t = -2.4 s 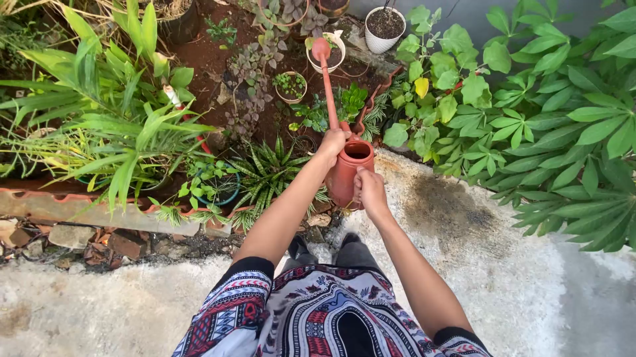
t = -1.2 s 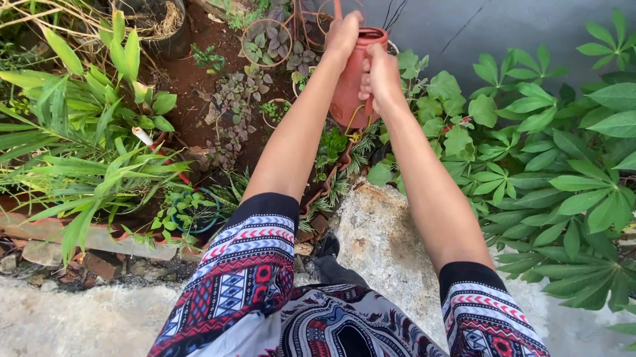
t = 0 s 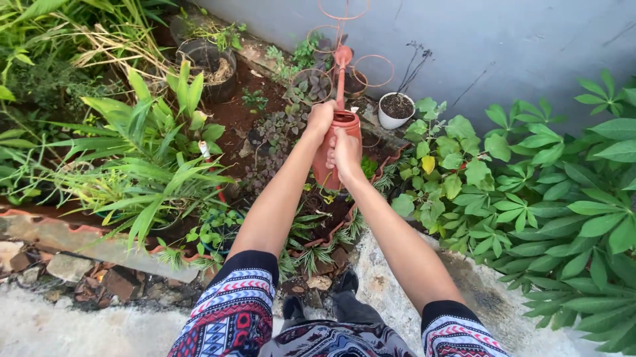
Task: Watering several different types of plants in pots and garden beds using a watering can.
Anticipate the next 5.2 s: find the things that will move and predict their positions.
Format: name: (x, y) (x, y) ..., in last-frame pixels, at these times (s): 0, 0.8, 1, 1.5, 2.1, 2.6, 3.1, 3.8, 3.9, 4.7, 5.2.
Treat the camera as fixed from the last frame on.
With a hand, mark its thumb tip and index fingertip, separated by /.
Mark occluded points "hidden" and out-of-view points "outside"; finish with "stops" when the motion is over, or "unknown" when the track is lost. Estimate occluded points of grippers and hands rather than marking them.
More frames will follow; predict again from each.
red plastic watering can: (333, 149) (298, 138) (300, 148) (288, 194) (277, 243) (300, 253) (296, 281) (266, 284) (271, 280) (416, 188) (434, 154)
left hand: (341, 106)/(336, 110) (304, 99)/(301, 101) (302, 109)/(302, 111) (284, 160)/(286, 158) (269, 213)/(268, 208) (299, 223)/(299, 215) (297, 251)/(296, 241) (264, 256)/(263, 244) (273, 253)/(271, 241) (431, 142)/(424, 139) (447, 109)/(444, 123)
right hand: (336, 128)/(332, 144) (301, 118)/(298, 135) (302, 130)/(299, 145) (289, 180)/(289, 195) (283, 236)/(283, 251) (303, 251)/(302, 268) (298, 281)/(297, 300) (272, 287)/(270, 306) (276, 283)/(273, 301) (439, 176)/(432, 191) (465, 129)/(457, 142)

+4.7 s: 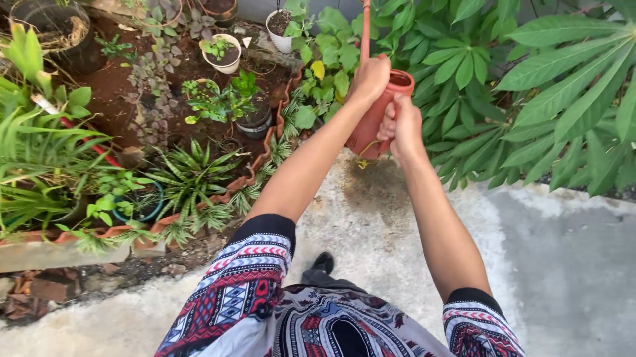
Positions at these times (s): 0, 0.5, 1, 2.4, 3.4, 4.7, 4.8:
red plastic watering can: (378, 114) (388, 69) (386, 72) (369, 235) (553, 310) outside outside
left hand: (381, 55)/(372, 53) (391, 6)/(391, 26) (390, 9)/(388, 27) (380, 225)/(372, 199) (568, 304)/(568, 301) outside outside
right hand: (400, 95)/(397, 115) (417, 27)/(412, 47) (414, 31)/(410, 50) (368, 266)/(359, 285) outside (623, 346)/(594, 356) (620, 348)/outside

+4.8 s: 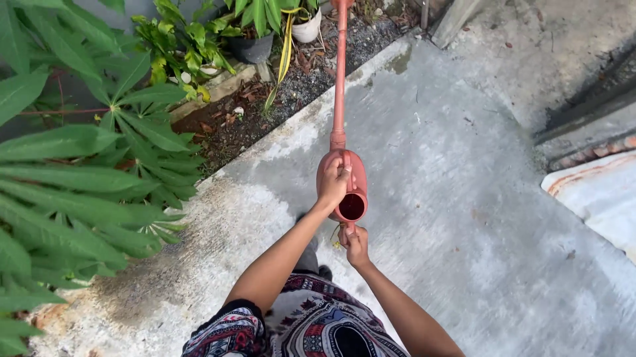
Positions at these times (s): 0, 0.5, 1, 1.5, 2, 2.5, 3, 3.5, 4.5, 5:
red plastic watering can: (344, 182) (348, 192) (354, 196) (352, 170) (330, 123) (325, 119) (321, 108) (261, 122) (258, 136) (253, 138)
left hand: (349, 168)/(351, 166) (353, 174)/(355, 172) (357, 175)/(359, 171) (369, 120)/(361, 104) (322, 31)/(335, 40) (317, 27)/(336, 41) (314, 5)/(328, 25) (217, 8)/(245, 32) (220, 47)/(238, 49) (211, 57)/(229, 64)
right hand: (347, 226)/(344, 245) (353, 235)/(350, 254) (357, 236)/(353, 254) (361, 184)/(361, 207) (345, 99)/(347, 129) (341, 85)/(342, 114) (335, 85)/(338, 116) (266, 103)/(279, 138) (257, 115)/(270, 147) (258, 123)/(269, 150)

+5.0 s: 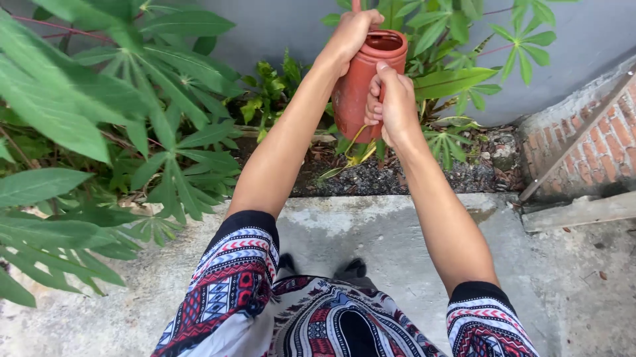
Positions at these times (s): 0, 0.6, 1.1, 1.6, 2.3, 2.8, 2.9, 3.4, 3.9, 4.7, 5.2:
red plastic watering can: (364, 87) (338, 118) (335, 125) (329, 126) (314, 134) (309, 129) (309, 130) (339, 141) (338, 176) (326, 214) (313, 220)
left hand: (374, 16)/(379, 31) (345, 62)/(348, 72) (346, 77)/(342, 83) (343, 79)/(339, 84) (320, 85)/(319, 88) (308, 85)/(305, 90) (308, 86)/(305, 92) (354, 100)/(343, 97) (349, 150)/(342, 144) (331, 206)/(330, 198) (313, 209)/(311, 202)
right hand: (385, 65)/(378, 91) (350, 96)/(348, 115) (343, 102)/(341, 122) (338, 104)/(339, 124) (318, 111)/(321, 130) (316, 113)/(323, 132) (317, 114)/(323, 132) (349, 134)/(349, 153) (342, 200)/(343, 215) (324, 262)/(323, 271) (323, 265)/(326, 275)

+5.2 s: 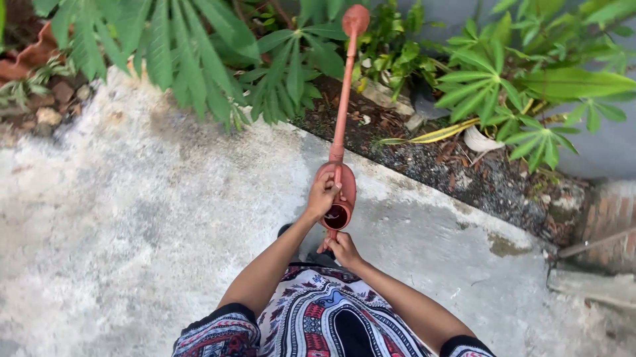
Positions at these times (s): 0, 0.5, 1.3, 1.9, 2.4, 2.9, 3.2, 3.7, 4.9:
red plastic watering can: (335, 193) (313, 202) (243, 228) (161, 211) (120, 181) (104, 148) (99, 125) (110, 80) (170, 20)
left hand: (340, 184)/(341, 176) (311, 192)/(308, 186) (236, 218)/(231, 212) (153, 200)/(149, 195) (110, 162)/(107, 156) (99, 131)/(98, 125) (96, 107)/(97, 99) (124, 62)/(130, 55) outside
right hand: (326, 240)/(324, 249) (328, 247)/(332, 255) (273, 267)/(281, 273) (193, 248)/(200, 255) (149, 220)/(156, 230) (125, 190)/(130, 201) (113, 171)/(117, 182) (90, 119)/(91, 135) outside

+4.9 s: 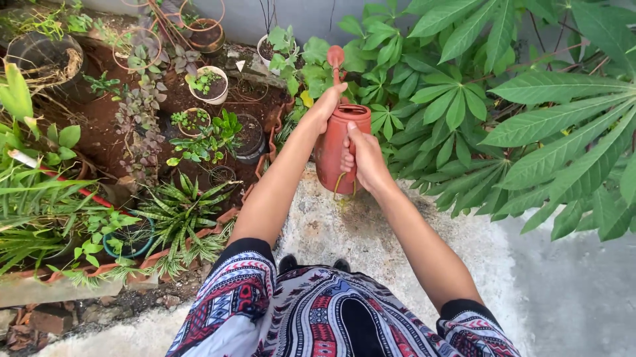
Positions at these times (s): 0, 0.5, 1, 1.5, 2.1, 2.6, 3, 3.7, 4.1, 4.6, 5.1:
red plastic watering can: (341, 149) (338, 150) (317, 163) (297, 180) (299, 177) (289, 193) (283, 218) (270, 226) (261, 227) (256, 232) (257, 235)
left hand: (347, 84)/(347, 100) (342, 87)/(342, 102) (306, 109)/(309, 116) (278, 130)/(283, 138) (283, 130)/(285, 137) (267, 148)/(272, 153) (255, 179)/(260, 182) (251, 186)/(256, 191) (255, 183)/(261, 188) (255, 184)/(243, 195) (247, 193)/(252, 199)
right hand: (351, 120)/(346, 143) (348, 121)/(344, 143) (317, 143)/(321, 160) (293, 164)/(299, 178) (297, 163)/(304, 177) (288, 184)/(298, 196) (280, 211)/(290, 223) (262, 210)/(272, 224) (258, 209)/(262, 226) (255, 215)/(258, 230) (253, 220)/(257, 236)

